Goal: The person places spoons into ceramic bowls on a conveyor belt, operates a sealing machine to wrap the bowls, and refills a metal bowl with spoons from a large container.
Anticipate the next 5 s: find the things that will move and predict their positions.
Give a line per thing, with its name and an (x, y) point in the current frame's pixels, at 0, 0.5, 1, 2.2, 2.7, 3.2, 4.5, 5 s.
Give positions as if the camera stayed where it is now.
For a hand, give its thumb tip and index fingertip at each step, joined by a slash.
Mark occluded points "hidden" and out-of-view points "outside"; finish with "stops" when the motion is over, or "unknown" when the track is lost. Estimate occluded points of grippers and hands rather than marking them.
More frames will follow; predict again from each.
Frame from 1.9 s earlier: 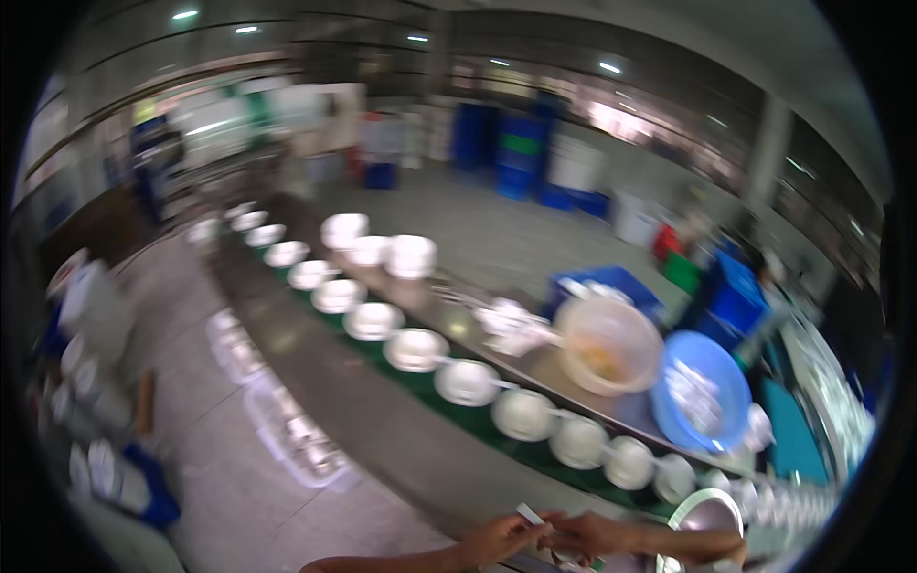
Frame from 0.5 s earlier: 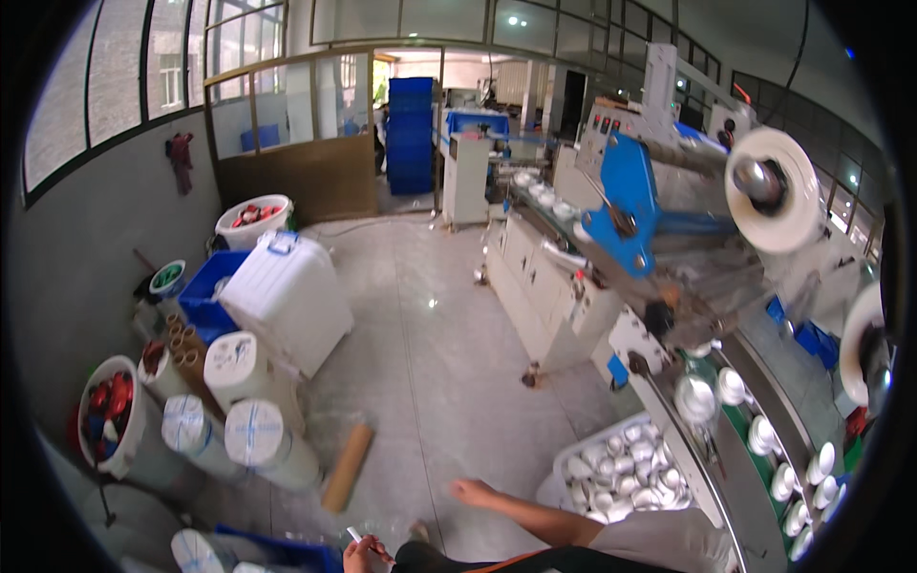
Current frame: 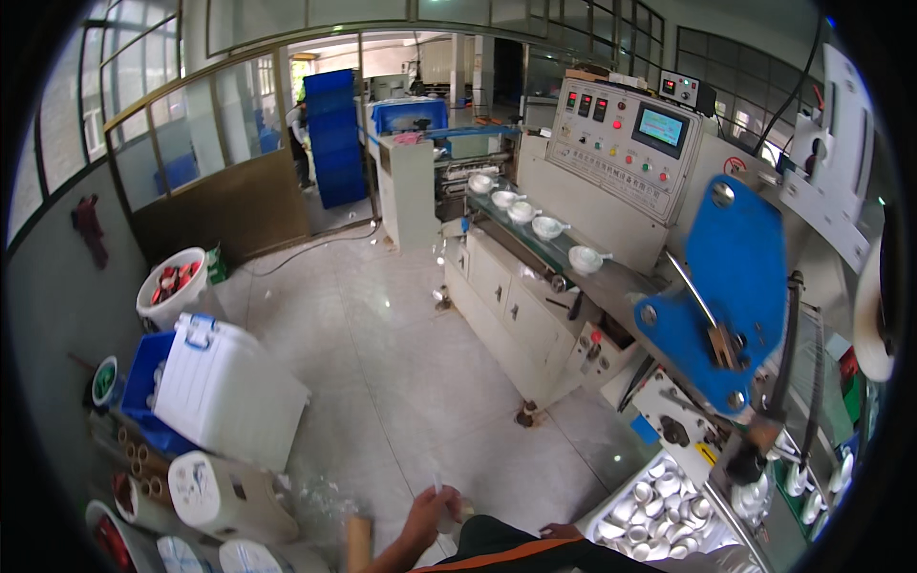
white ceramic spoon: (443, 509) (418, 303) (469, 200) (469, 161) stops
left hand: (449, 491)/(456, 497) (422, 292)/(426, 298) (476, 195)/(475, 200) (473, 155)/(474, 159) stops
right hand: (542, 536)/(541, 534) (507, 238)/(510, 233) (624, 166)/(631, 159) (639, 157)/(642, 159) (643, 160)/(647, 161) (637, 159)/(639, 160) (632, 159)/(635, 160) (640, 157)/(644, 159)

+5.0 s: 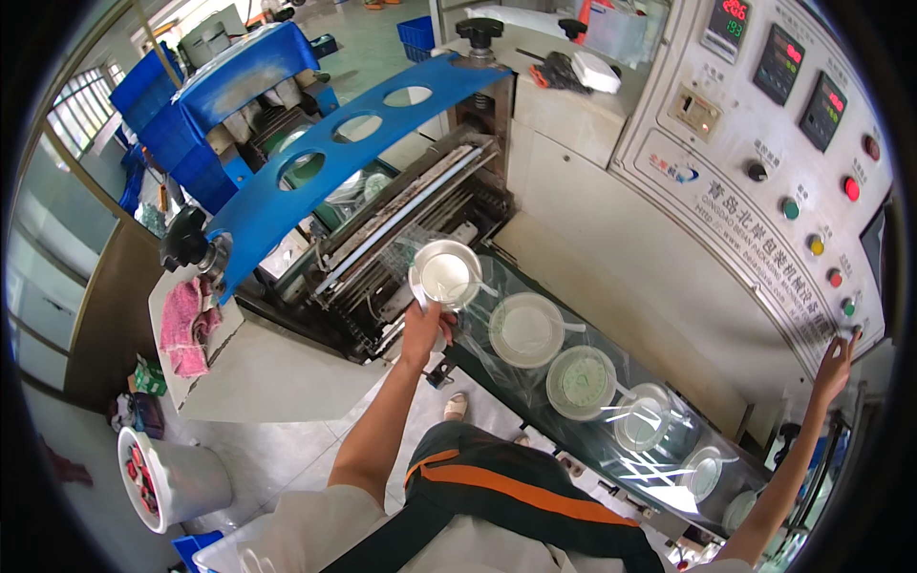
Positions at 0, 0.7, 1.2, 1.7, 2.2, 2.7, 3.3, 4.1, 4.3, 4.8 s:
white ceramic spoon: (430, 322) (425, 306) (425, 304) (419, 304) (420, 305) (422, 305) (396, 292) (425, 306) stops
white bowl set with spoon: (444, 275) (422, 284) (425, 278) (418, 280) (419, 276) (413, 279) (427, 245) (447, 279) (443, 284) (430, 280)
left hand: (439, 299)/(448, 308) (436, 309)/(438, 310) (436, 306)/(439, 307) (433, 307)/(436, 310) (436, 303)/(437, 311) (432, 307)/(433, 314) (422, 282)/(428, 295) (439, 300)/(448, 307) stops
right hand: (839, 340)/(840, 340) (843, 357)/(843, 361) (843, 352)/(842, 356) (818, 341)/(825, 327) (421, 233)/(440, 234) (407, 241)/(412, 223) (538, 216)/(545, 193) (826, 315)/(828, 316) (824, 321)/(825, 318) (835, 321)/(836, 322)

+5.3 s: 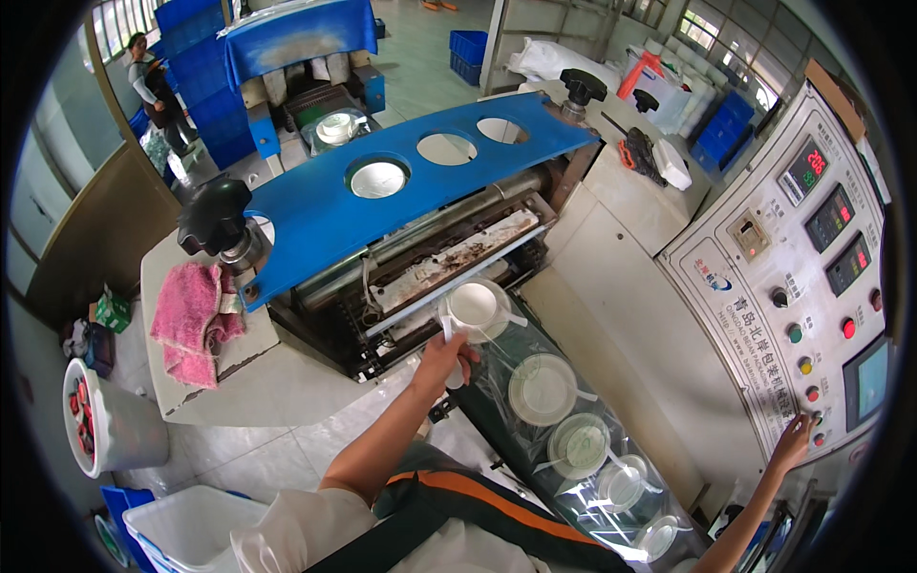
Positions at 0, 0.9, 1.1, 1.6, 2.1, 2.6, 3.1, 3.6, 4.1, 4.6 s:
white ceramic spoon: (451, 348) (441, 350) (441, 352) (434, 332) (460, 345) (452, 351) (436, 359) (445, 337) (492, 373) (487, 346)
white bowl set with spoon: (474, 309) (464, 308) (465, 305) (465, 297) (471, 296) (466, 301) (458, 297) (436, 274) (418, 236) (418, 236)
white bowl set with spoon: (543, 390) (543, 390) (543, 390) (543, 390) (543, 390) (543, 390) (543, 390) (543, 390) (505, 331) (520, 315)
left hand: (462, 332)/(471, 346) (456, 332)/(464, 339) (460, 335)/(462, 348) (454, 338)/(451, 347) (486, 351)/(483, 358) (470, 355)/(456, 364) (453, 323)/(452, 337) (448, 305)/(453, 316) (497, 382)/(499, 357) (496, 352)/(493, 331)
right hand: (801, 417)/(804, 416) (795, 401)/(799, 401) (794, 397)/(796, 400) (784, 407)/(792, 401) (764, 365)/(771, 357) (777, 377)/(776, 379) (776, 381)/(777, 381) (778, 384)/(778, 384) (771, 374)/(771, 376) (781, 398)/(790, 392)

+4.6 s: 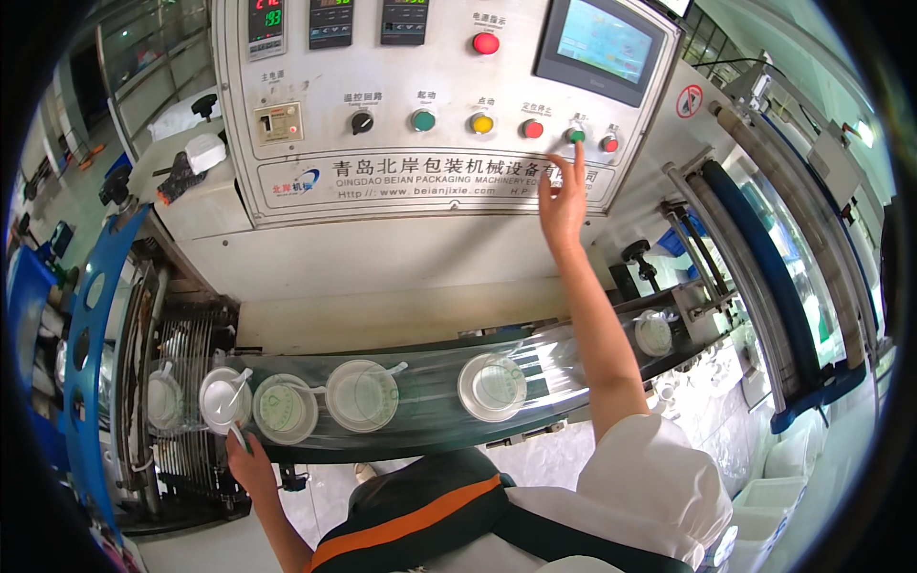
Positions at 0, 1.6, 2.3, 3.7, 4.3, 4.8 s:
white ceramic spoon: (239, 438) (254, 447) (233, 443) (231, 458) (208, 468) (218, 493)
white bowl set with spoon: (225, 400) (234, 410) (242, 400) (221, 399) (195, 404) (195, 404)
left hand: (247, 437)/(233, 424) (259, 462)/(235, 444) (239, 446)/(247, 459) (215, 436)/(230, 443) (217, 461)/(224, 464) (219, 485)/(218, 484)
right hand: (541, 175)/(545, 159) (579, 157)/(583, 150) (571, 185)/(576, 171) (500, 185)/(501, 183) (489, 186)/(486, 178) (279, 328)/(262, 310)

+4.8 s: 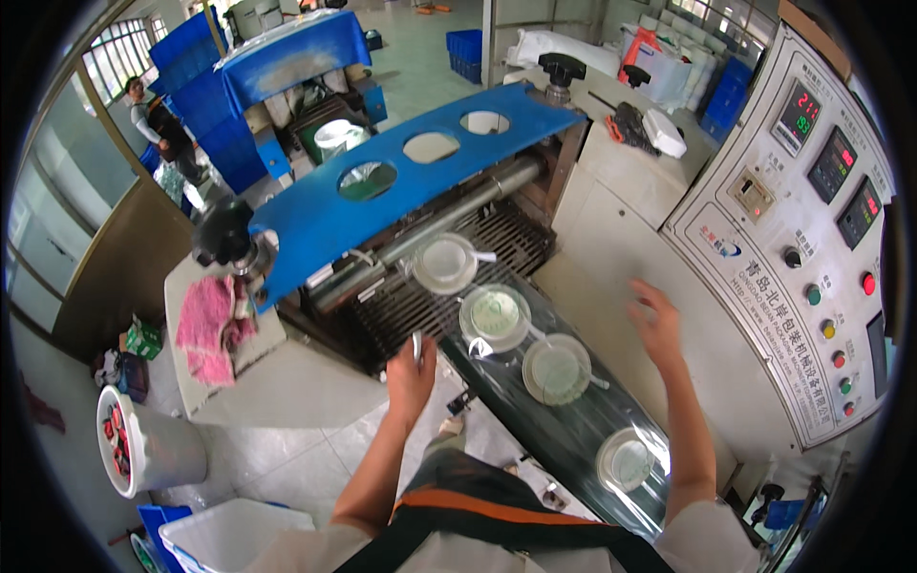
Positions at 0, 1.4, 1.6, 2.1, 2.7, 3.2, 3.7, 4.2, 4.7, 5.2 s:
white ceramic spoon: (417, 348) (391, 297) (412, 282) (420, 291) (418, 282) (449, 260) (465, 308) (527, 367) (516, 369) (523, 357)
white bowl set with spoon: (444, 264) (444, 264) (440, 254) (428, 248) (435, 240) (439, 235) (452, 244) stops
bowl set with green print: (494, 318) (494, 318) (488, 309) (482, 307) (482, 307) (482, 307) (504, 297) (515, 310) (493, 308) (489, 309)
left hand: (430, 345)/(426, 342) (405, 293)/(404, 287) (419, 254)/(422, 257) (417, 265)/(419, 262) (422, 259)/(423, 259) (446, 267)/(447, 244) (473, 309)/(477, 286) (513, 371)/(541, 347) (507, 370)/(523, 348) (513, 360)/(531, 338)
right hand: (632, 307)/(635, 285) (500, 255)/(497, 248) (497, 274)/(493, 269) (468, 249)/(472, 261) (474, 237)/(473, 226) (486, 255)/(487, 248) (702, 299)/(727, 279) (807, 386)/(826, 372) (811, 370)/(813, 365) (817, 374)/(816, 376)

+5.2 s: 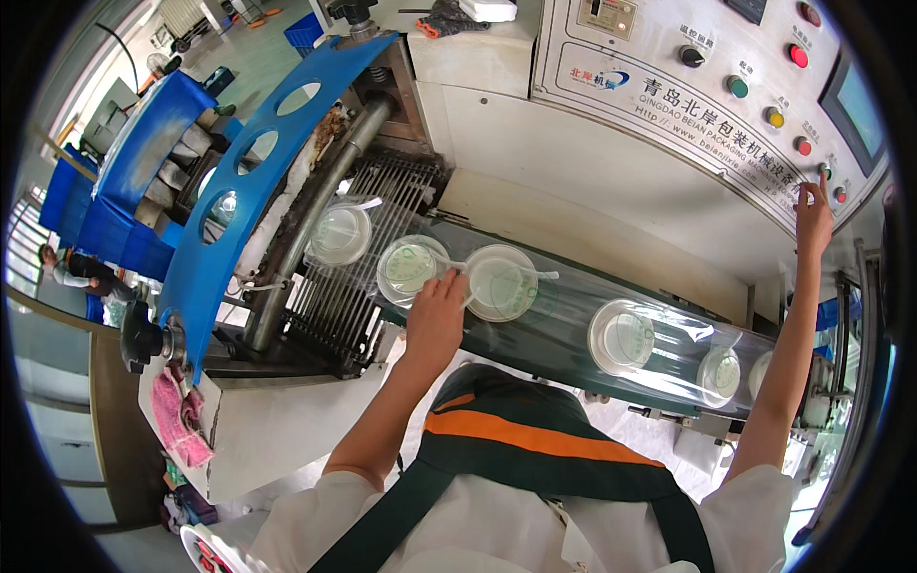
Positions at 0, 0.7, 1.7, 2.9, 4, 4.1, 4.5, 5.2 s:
white ceramic spoon: (466, 302) (424, 316) (426, 358) (479, 382) (383, 308) (391, 302) (395, 310) (413, 288)
bowl set with green print: (413, 271) (414, 273) (405, 272) (405, 272) (354, 268) (355, 263) (335, 252) (335, 252)
left hand: (458, 310)/(463, 280) (425, 326)/(417, 301) (431, 342)/(427, 323) (483, 375)/(481, 359) (367, 283)/(377, 281) (366, 279)/(376, 277) (404, 311)/(403, 306) (413, 302)/(401, 281)
right hand: (805, 186)/(805, 187) (808, 189)/(807, 188) (803, 189)/(802, 188) (761, 149)/(762, 149) (765, 165)/(765, 162) (766, 166)/(767, 164) (765, 156)/(767, 158) (750, 185)/(753, 163)

